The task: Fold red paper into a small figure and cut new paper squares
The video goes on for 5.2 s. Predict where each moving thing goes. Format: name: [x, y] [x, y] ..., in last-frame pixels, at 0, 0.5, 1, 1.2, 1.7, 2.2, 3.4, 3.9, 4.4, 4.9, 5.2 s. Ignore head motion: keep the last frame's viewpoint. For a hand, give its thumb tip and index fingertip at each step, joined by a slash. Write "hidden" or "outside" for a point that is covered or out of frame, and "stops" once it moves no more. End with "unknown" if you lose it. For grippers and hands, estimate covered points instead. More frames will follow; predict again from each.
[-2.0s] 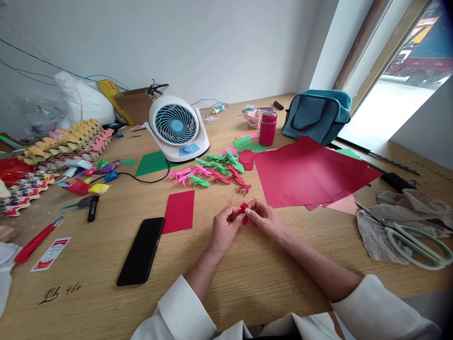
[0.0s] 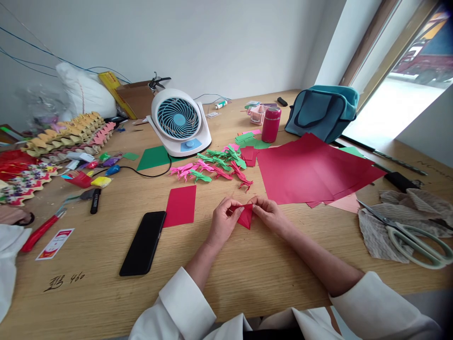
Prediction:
left hand: [243, 207]/[243, 210] [245, 207]/[243, 210] [248, 208]/[246, 212] [249, 209]/[247, 212] [247, 210]/[244, 206] [245, 207]/[243, 202] [254, 221]/[251, 206] [243, 215]/[252, 204] [243, 214]/[249, 209] stops
right hand: [249, 204]/[249, 210] [249, 210]/[247, 211] [249, 212]/[247, 210] [248, 213]/[248, 211] [247, 213]/[247, 204] [252, 212]/[248, 214] [253, 211]/[250, 214] [253, 209]/[249, 213] [250, 213]/[246, 216] [251, 214]/[246, 216] [260, 200]/[259, 203]

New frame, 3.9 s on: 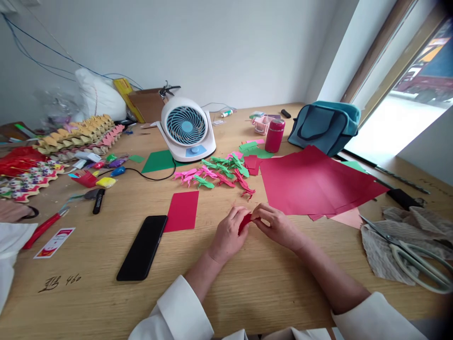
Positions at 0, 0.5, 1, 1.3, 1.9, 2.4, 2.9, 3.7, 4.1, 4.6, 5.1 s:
small folded red paper figure: [246, 221] [244, 220] [246, 221] [249, 218] [254, 224] [254, 225] [243, 219] [250, 218] [253, 222] [243, 219] [242, 219]
left hand: [245, 222]/[254, 211] [244, 221]/[251, 216] [244, 221]/[249, 217] [246, 220]/[249, 214] [255, 226]/[253, 222] [255, 227]/[252, 223] [248, 218]/[249, 217] [248, 220]/[249, 216] [251, 222]/[250, 221] [248, 218]/[248, 218] [248, 219]/[249, 218]
right hand: [255, 217]/[251, 221] [252, 220]/[248, 223] [253, 221]/[248, 223] [262, 208]/[261, 211] [262, 222]/[258, 224] [262, 222]/[256, 217] [257, 220]/[255, 219] [260, 217]/[259, 220] [262, 220]/[260, 225] [257, 219]/[255, 219] [256, 215]/[255, 219]

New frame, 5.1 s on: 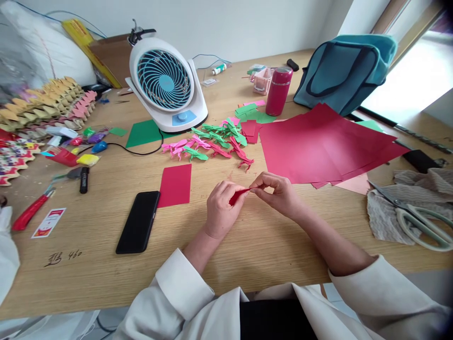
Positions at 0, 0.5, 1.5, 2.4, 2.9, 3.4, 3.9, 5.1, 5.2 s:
small folded red paper figure: [238, 194] [236, 195] [241, 193] [242, 194] [240, 195] [241, 197] [243, 193] [248, 201] [249, 202]
left hand: [245, 193]/[245, 192] [245, 192]/[247, 191] [247, 198]/[249, 182] [252, 199]/[250, 190] [248, 198]/[249, 192] [243, 193]/[248, 189] [245, 190]/[243, 181] [248, 192]/[244, 195] [249, 194]/[246, 195]
right hand: [253, 189]/[253, 192] [253, 189]/[251, 189] [253, 190]/[255, 192] [252, 193]/[250, 195] [248, 195]/[247, 197] [250, 195]/[247, 197] [248, 191]/[251, 183] [251, 195]/[249, 198] [250, 194]/[250, 198]

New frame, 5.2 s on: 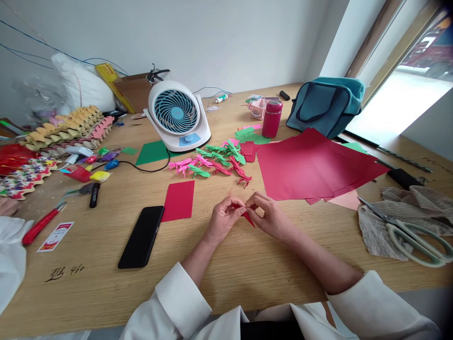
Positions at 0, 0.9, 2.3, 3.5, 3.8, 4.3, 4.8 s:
small folded red paper figure: [247, 216] [240, 207] [243, 212] [246, 207] [246, 210] [247, 211] [246, 205]
left hand: [247, 208]/[244, 209] [234, 198]/[233, 204] [243, 204]/[242, 209] [240, 205]/[240, 209] [242, 207]/[244, 210] [242, 207]/[243, 212] [239, 205]/[239, 209]
right hand: [248, 209]/[248, 212] [250, 204]/[248, 210] [248, 209]/[245, 213] [250, 200]/[252, 203] [248, 204]/[251, 209] [248, 205]/[250, 210] [250, 198]/[251, 201]

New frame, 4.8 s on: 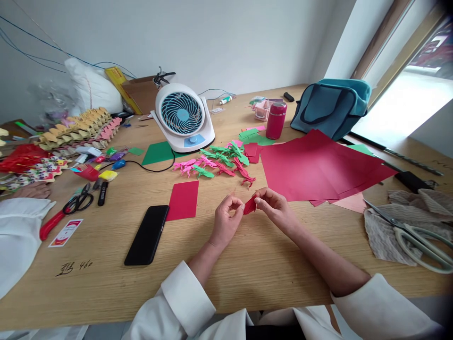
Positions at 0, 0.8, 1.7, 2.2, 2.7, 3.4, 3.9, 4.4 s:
left hand: [243, 206]/[243, 209] [243, 203]/[241, 208] [239, 202]/[242, 204] [237, 201]/[241, 198] [243, 201]/[246, 195] [249, 209]/[248, 201] [246, 210]/[252, 206] [247, 212]/[254, 212]
right hand: [255, 199]/[255, 201] [248, 207]/[250, 209] [248, 210]/[246, 200] [249, 210]/[246, 206] [251, 205]/[246, 204] [254, 199]/[252, 206] [253, 201]/[254, 203] [253, 201]/[254, 203]

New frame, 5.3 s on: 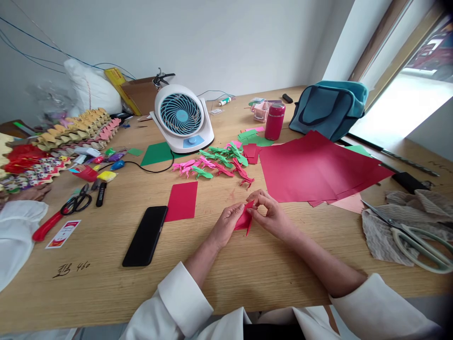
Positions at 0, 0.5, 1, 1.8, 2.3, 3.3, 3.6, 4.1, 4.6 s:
small folded red paper figure: [245, 218] [246, 218] [246, 217] [245, 216] [246, 216] [246, 202] [246, 203] stops
left hand: [246, 205]/[256, 208] [250, 208]/[258, 210] [250, 208]/[256, 212] [249, 207]/[254, 209] [249, 210]/[255, 209] [248, 206]/[244, 196] [246, 205]/[243, 199] [246, 206]/[244, 207] [242, 206]/[244, 211]
right hand: [249, 209]/[254, 212] [252, 205]/[252, 208] [254, 203]/[254, 211] [250, 207]/[250, 207] [253, 204]/[254, 210] [256, 203]/[254, 205] [254, 206]/[252, 207] [252, 211]/[247, 214] [250, 214]/[243, 215]

